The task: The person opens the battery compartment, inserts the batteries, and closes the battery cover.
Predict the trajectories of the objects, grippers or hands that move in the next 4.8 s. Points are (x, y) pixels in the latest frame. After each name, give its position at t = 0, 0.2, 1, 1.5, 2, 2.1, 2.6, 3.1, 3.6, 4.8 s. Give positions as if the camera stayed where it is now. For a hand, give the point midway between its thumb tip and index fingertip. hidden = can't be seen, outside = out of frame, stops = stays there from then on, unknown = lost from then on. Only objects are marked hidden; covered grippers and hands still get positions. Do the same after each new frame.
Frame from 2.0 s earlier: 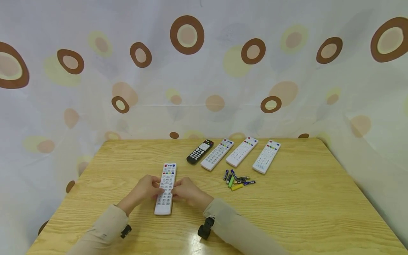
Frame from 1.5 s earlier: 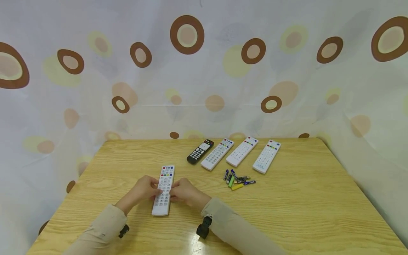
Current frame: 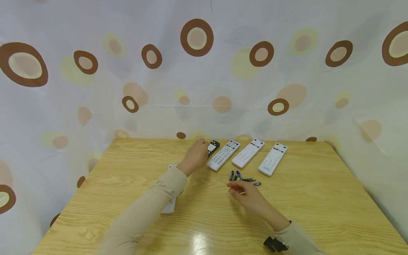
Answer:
black remote control: (212, 148) (213, 148) (211, 147) (209, 145) (208, 143) (207, 145) (205, 147) (209, 158) (217, 165) (217, 167)
black battery cover: hidden hidden hidden hidden hidden hidden (203, 158) (208, 170) (215, 178) (217, 182)
left hand: (213, 149) (215, 149) (211, 153) (211, 153) (210, 147) (209, 145) (207, 147) (210, 157) (217, 165) (217, 166)
right hand: (231, 186) (234, 187) (233, 188) (230, 187) (231, 186) (231, 186) (233, 184) (231, 179) (223, 174) (222, 180)

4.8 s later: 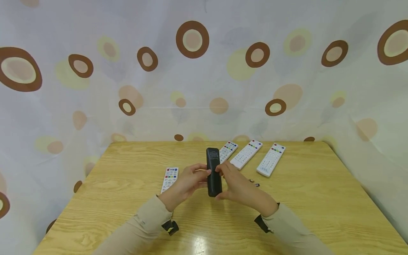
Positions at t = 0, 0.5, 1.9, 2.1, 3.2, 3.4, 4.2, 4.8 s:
black remote control: (214, 172) (213, 172) (206, 165) (205, 165) (202, 168) stops
black battery cover: (215, 185) (214, 183) (223, 195) (221, 198) (216, 204) stops
blue and silver battery: (257, 185) (257, 185) (257, 185) (257, 185) (257, 185) (256, 185) (251, 187) (242, 181)
left hand: (215, 168) (215, 167) (208, 162) (206, 162) (203, 165) stops
right hand: (220, 182) (217, 178) (227, 190) (225, 192) (230, 192) (243, 184) (256, 183) (246, 180)

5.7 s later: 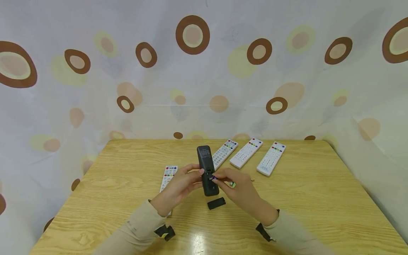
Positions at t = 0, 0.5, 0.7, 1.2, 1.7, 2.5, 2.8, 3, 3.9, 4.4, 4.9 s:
blue and silver battery: (237, 175) (237, 175) (237, 175) hidden hidden (236, 174) (237, 172) (236, 171) (230, 168) (227, 170) (217, 178)
right hand: (218, 179) (216, 187) (214, 183) (217, 177) (231, 169) (242, 175) (242, 174) (241, 173) (235, 170) (230, 166) (222, 173)

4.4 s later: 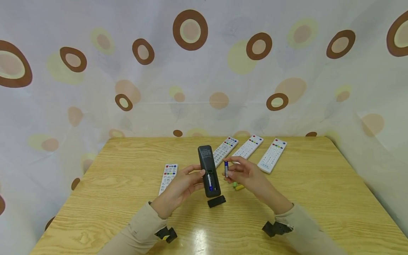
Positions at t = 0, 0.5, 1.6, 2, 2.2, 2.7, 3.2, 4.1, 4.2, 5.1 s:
black battery cover: (217, 201) (217, 201) (217, 201) (217, 201) (217, 201) (217, 201) (217, 201) (215, 197) (217, 196) (223, 168)
blue and silver battery: (226, 169) (216, 177) (214, 184) (216, 183) (217, 183) (216, 182) (214, 180) (209, 178) stops
right hand: (230, 164) (222, 171) (218, 185) (219, 185) (219, 183) (219, 183) (219, 181) (225, 193) (227, 193) (232, 163)

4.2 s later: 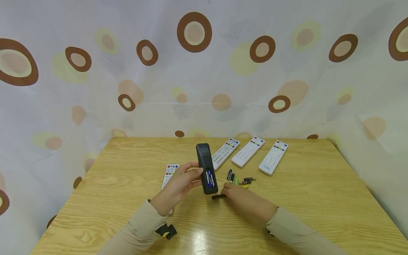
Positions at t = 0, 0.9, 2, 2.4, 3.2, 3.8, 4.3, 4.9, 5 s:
black battery cover: (219, 197) (225, 169) (216, 182) (216, 183) (213, 184) (213, 184) (214, 184) hidden hidden
right hand: (228, 194) (234, 165) (219, 171) (217, 173) (219, 169) (216, 168) stops

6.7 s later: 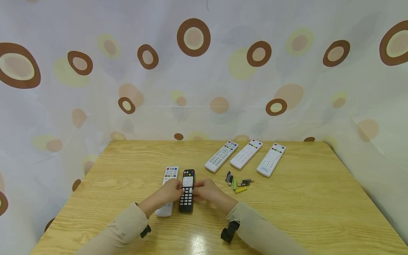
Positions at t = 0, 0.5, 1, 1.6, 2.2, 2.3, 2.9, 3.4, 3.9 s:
black remote control: (187, 191) (187, 192) (187, 192) (185, 200) stops
left hand: (189, 188) (187, 189) (188, 188) (190, 181) (209, 162) (212, 159) (222, 153) (225, 157) (225, 158)
right hand: (198, 187) (196, 189) (197, 189) (203, 189) (220, 192) (223, 193) (230, 197) stops

